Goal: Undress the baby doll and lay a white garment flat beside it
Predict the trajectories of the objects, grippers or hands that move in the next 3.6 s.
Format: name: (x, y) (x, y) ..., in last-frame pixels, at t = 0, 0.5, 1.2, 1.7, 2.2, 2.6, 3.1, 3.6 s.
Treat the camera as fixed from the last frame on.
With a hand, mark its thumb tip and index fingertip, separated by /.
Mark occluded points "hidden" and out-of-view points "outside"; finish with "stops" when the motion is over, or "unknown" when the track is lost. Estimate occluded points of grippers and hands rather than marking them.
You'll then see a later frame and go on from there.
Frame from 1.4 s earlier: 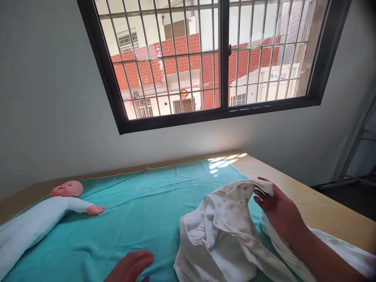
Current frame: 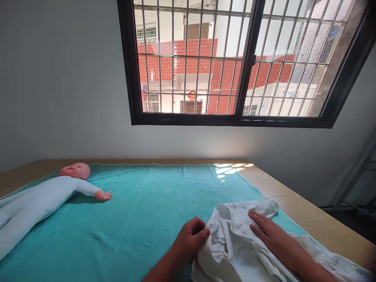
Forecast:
white baby garment with animal print: (238, 243) (241, 248) (239, 250) (187, 234) (128, 229) (154, 208) (157, 214) (157, 212)
left hand: (211, 230)/(205, 234) (211, 232)/(205, 237) (213, 243)/(209, 236) (149, 207)/(150, 206) (34, 199)/(39, 172) (130, 185)/(135, 179) (138, 191)/(135, 193) (132, 183)/(134, 180)
right hand: (251, 227)/(247, 214) (251, 227)/(247, 214) (250, 214)/(244, 203) (224, 189)/(225, 194) (204, 165)/(206, 170) (182, 173)/(182, 176) (183, 179)/(184, 183) (186, 178)/(188, 180)

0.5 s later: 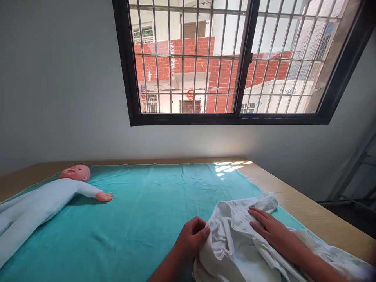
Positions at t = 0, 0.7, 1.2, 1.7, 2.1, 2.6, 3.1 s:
white baby garment with animal print: (241, 243) (239, 245) (188, 231) (130, 228) (155, 206) (158, 213) (158, 211)
left hand: (211, 228)/(205, 233) (213, 239)/(210, 233) (149, 206)/(151, 205) (36, 200)/(39, 174) (130, 185)/(135, 178) (139, 191)/(136, 193) (132, 183)/(134, 180)
right hand: (250, 222)/(247, 210) (249, 210)/(243, 199) (223, 186)/(224, 191) (202, 163)/(204, 168) (182, 172)/(182, 174) (183, 178)/(184, 182) (185, 176)/(188, 179)

